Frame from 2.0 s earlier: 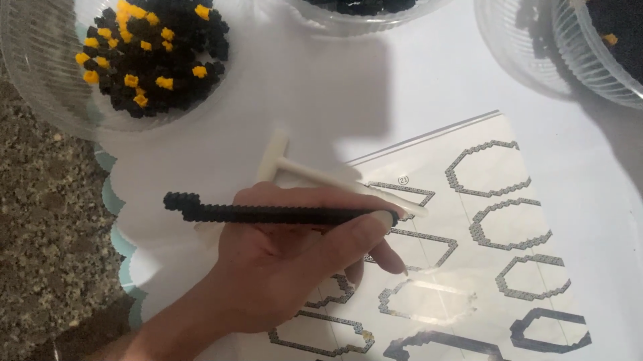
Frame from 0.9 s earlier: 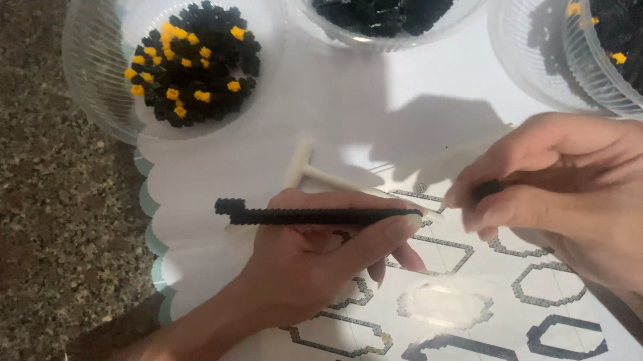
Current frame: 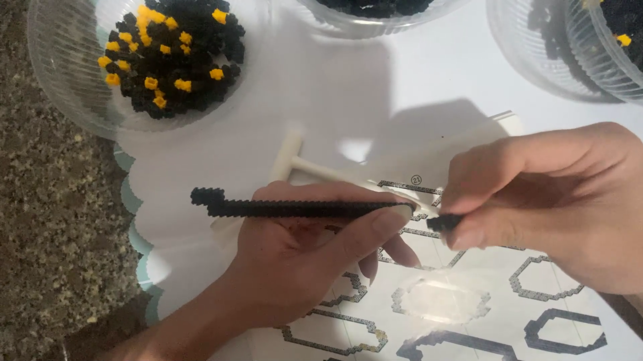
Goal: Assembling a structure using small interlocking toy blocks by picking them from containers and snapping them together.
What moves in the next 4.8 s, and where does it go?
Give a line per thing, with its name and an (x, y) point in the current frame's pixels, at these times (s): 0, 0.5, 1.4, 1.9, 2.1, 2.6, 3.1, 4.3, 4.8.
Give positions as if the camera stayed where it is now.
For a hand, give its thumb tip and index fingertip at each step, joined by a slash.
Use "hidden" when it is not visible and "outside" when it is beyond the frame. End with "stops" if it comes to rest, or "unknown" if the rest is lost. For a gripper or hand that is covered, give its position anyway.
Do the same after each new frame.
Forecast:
long black block strip: (303, 209) (304, 209) (302, 206) (298, 200) (296, 199) (295, 202) (305, 212) (305, 231) (317, 238)
small black block: (443, 223) (429, 225) (422, 222) (411, 215) (407, 210) (407, 212) (418, 216) (418, 232) hidden
left hand: (395, 222)/(414, 209) (392, 225)/(413, 221) (394, 228)/(413, 233) (390, 221)/(409, 219) (387, 217)/(407, 216) (389, 222)/(407, 223) (401, 232)/(416, 227) (407, 252)/(425, 226) (416, 247)/(417, 246)
right hand: (454, 237)/(451, 205) (447, 230)/(431, 209) (436, 226)/(422, 202) (425, 221)/(413, 197) (421, 219)/(411, 197) (422, 222)/(411, 200) (432, 225)/(422, 204) (433, 243)/(420, 215) (475, 286)/(416, 220)

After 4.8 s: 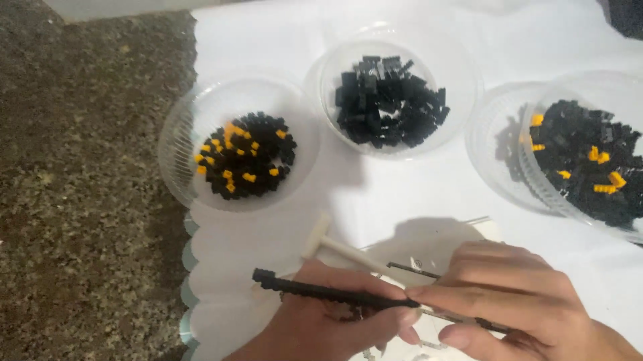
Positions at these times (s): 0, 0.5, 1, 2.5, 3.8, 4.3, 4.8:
long black block strip: (336, 295) (337, 292) (335, 280) (333, 278) (326, 273) (328, 278) (327, 270)
tiny black block: hidden hidden hidden (469, 241) hidden hidden (435, 277)
left hand: (410, 308)/(411, 309) (410, 309)/(409, 320) (411, 289)/(412, 321) (407, 298)/(411, 290) (400, 288)/(407, 275) (399, 290)/(405, 271) (388, 278)/(400, 264)
right hand: (445, 332)/(408, 285) (299, 131)/(309, 144) (269, 120)/(270, 135) (475, 246)/(466, 246) unknown

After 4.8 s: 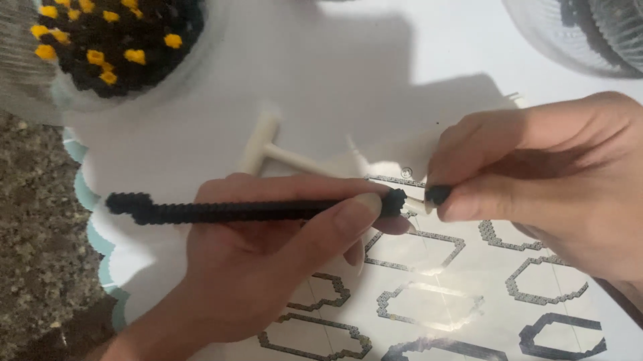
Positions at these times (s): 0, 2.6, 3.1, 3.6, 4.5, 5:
long black block strip: (258, 211) (259, 233) (268, 248) (265, 232) (286, 241) (289, 244)
tiny black block: (437, 195) hidden hidden (409, 227) (427, 234) (430, 245)
left hand: (361, 213)/(384, 187) (363, 214)/(386, 195) (374, 217)/(392, 196) (373, 238)/(389, 235) (391, 257)/(397, 222) (393, 260)/(399, 228)

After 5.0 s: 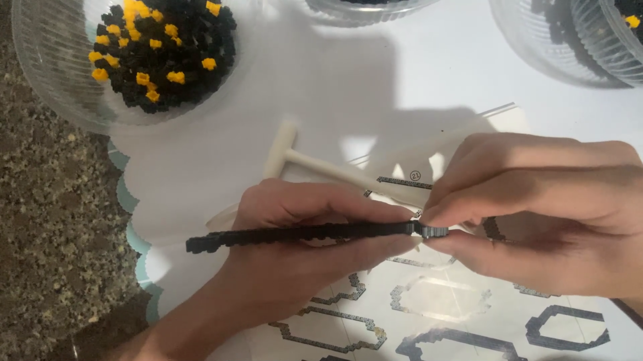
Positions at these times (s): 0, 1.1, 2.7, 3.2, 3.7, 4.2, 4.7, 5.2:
long black block strip: (311, 233) (306, 251) (290, 227) (288, 222) (279, 220) (266, 214) (270, 214) (274, 209)
tiny black block: (435, 232) (430, 244) hidden hidden hidden hidden hidden hidden
oblong black block: hidden hidden hidden hidden hidden (466, 125) (437, 147) (436, 153)
left hand: (403, 245)/(408, 217) (417, 275)/(422, 247) (408, 237)/(414, 236) (408, 232)/(411, 210) (400, 224)/(410, 217) (390, 216)/(408, 193) (392, 229)/(410, 201) (396, 232)/(413, 208)
right hand: (432, 239)/(427, 219) (436, 255)/(421, 217) outside unknown

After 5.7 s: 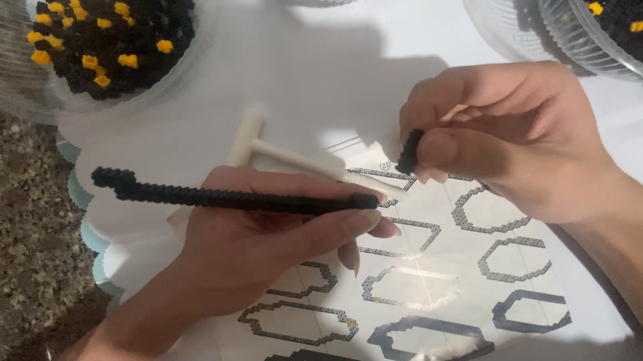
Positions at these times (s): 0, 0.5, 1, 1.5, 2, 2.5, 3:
oblong black block: (410, 151) (399, 181) (389, 189) (382, 191) (386, 180) stops
left hand: (362, 222)/(379, 200) (363, 224)/(374, 192) (356, 233)/(373, 210) (355, 233)/(370, 207) (345, 216)/(368, 216) (344, 218)/(367, 212) (345, 218)/(366, 205)
right hand: (421, 146)/(406, 140) (408, 178)/(392, 174) (401, 187)/(382, 178) (393, 191)/(377, 185) (396, 174)/(380, 176) (391, 180)/(378, 183) (395, 179)/(378, 177)

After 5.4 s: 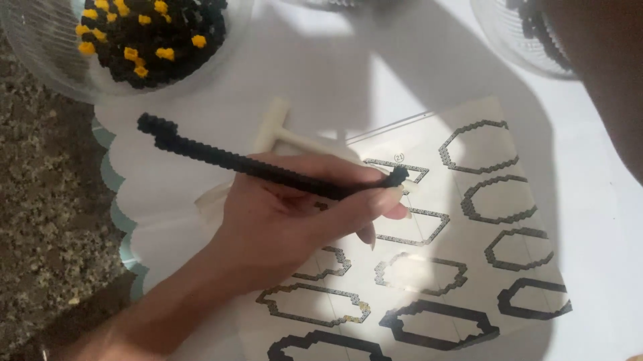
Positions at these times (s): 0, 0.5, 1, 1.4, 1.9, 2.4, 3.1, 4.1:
long black block strip: (271, 173) (287, 172) (286, 177) (282, 184) (251, 192) (259, 192) (257, 187) (264, 181)
short black block: hidden hidden hidden (461, 114) (405, 168) (410, 187) (422, 228) outside
left hand: (387, 202)/(391, 190) (396, 201)/(401, 201) (396, 204)/(402, 204) (396, 207)/(401, 201) (386, 189)/(379, 164) (384, 195)/(380, 163) (385, 203)/(373, 176) (385, 192)/(375, 174)

